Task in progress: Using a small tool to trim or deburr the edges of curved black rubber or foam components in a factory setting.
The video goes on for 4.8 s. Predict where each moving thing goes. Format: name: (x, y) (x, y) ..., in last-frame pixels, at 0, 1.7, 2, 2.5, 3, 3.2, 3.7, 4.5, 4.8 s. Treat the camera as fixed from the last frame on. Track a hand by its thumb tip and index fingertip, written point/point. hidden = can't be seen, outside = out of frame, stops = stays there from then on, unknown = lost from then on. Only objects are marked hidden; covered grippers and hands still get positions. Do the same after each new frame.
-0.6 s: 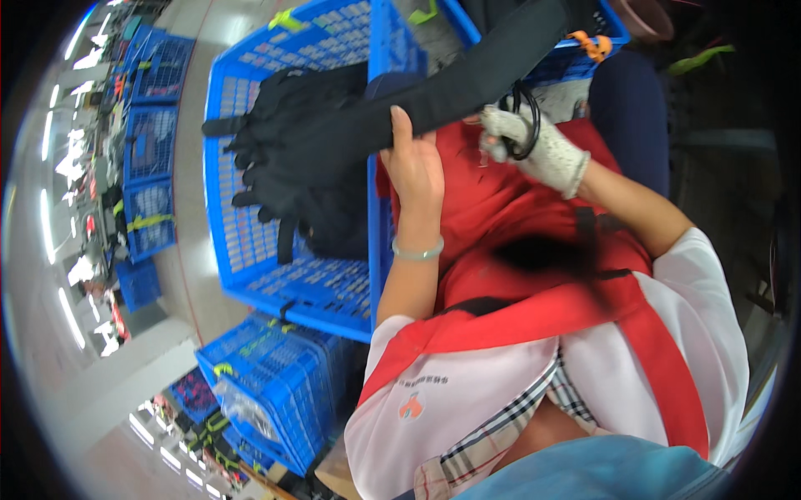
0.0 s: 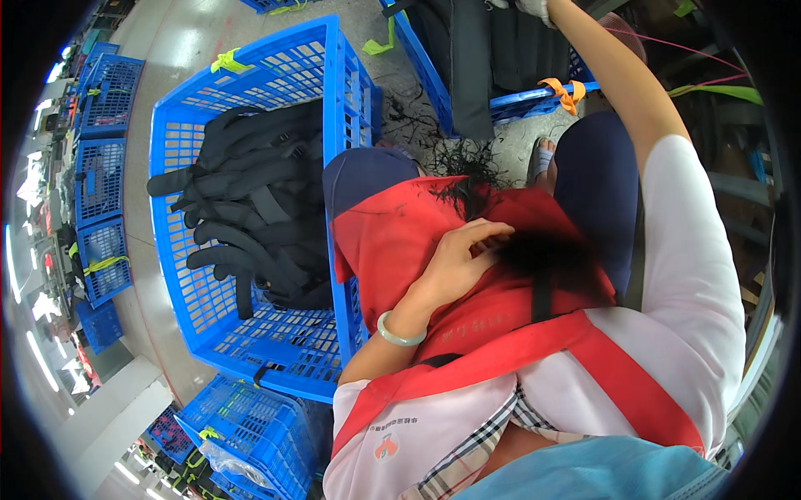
curved black padded strap: hidden (225, 289) (326, 223) (325, 213) (306, 246) (312, 242) (303, 261) (306, 275) (301, 279)
black-handled metal scissors: hidden (446, 104) (419, 203) (446, 238) (444, 236) (429, 235) (427, 238) (437, 239) (441, 236)
left hand: (505, 250)/(513, 232) (252, 299)/(246, 293) (412, 295)/(417, 287) (430, 257)/(421, 236) (344, 249)/(328, 232) (361, 254)/(340, 227) (341, 259)/(320, 229) (322, 276)/(299, 242) (334, 279)/(309, 250)
right hand: outside (436, 139)/(437, 138) (422, 259)/(411, 225) (454, 280)/(445, 234) (461, 284)/(452, 226) (447, 284)/(444, 225) (432, 283)/(434, 226) (437, 281)/(441, 222) (437, 280)/(435, 206)

